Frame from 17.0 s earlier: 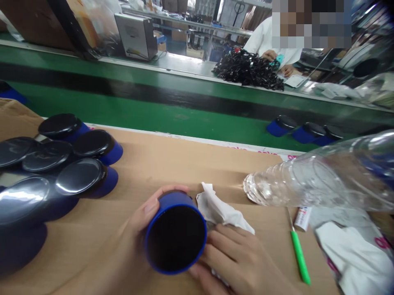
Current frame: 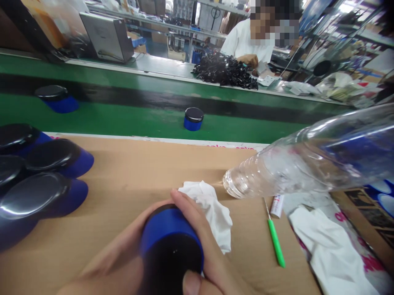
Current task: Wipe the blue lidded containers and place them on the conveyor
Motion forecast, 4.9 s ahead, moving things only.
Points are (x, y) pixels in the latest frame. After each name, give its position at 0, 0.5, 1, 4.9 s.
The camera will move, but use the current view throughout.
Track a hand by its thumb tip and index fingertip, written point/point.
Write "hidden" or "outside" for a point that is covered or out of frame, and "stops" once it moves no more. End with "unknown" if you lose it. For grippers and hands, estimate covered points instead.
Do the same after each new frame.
blue container with black lid: (172, 248) (178, 256) hidden (167, 259)
white wiping cloth: (211, 209) (211, 209) (211, 209) (205, 236)
right hand: (162, 269)/(170, 195) (161, 262)/(171, 210) unknown

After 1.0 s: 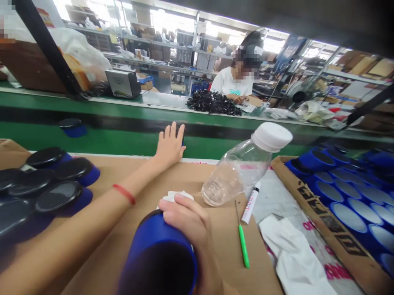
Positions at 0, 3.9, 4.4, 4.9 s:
blue container with black lid: (161, 256) (148, 253) (143, 228) (143, 249)
white wiping cloth: (177, 197) (173, 227) (174, 221) (175, 215)
left hand: (184, 146)/(185, 129) (145, 259)/(158, 228) (143, 267)/(157, 224) (143, 255)/(156, 221)
right hand: (175, 258)/(165, 214) (180, 213)/(178, 214) unknown

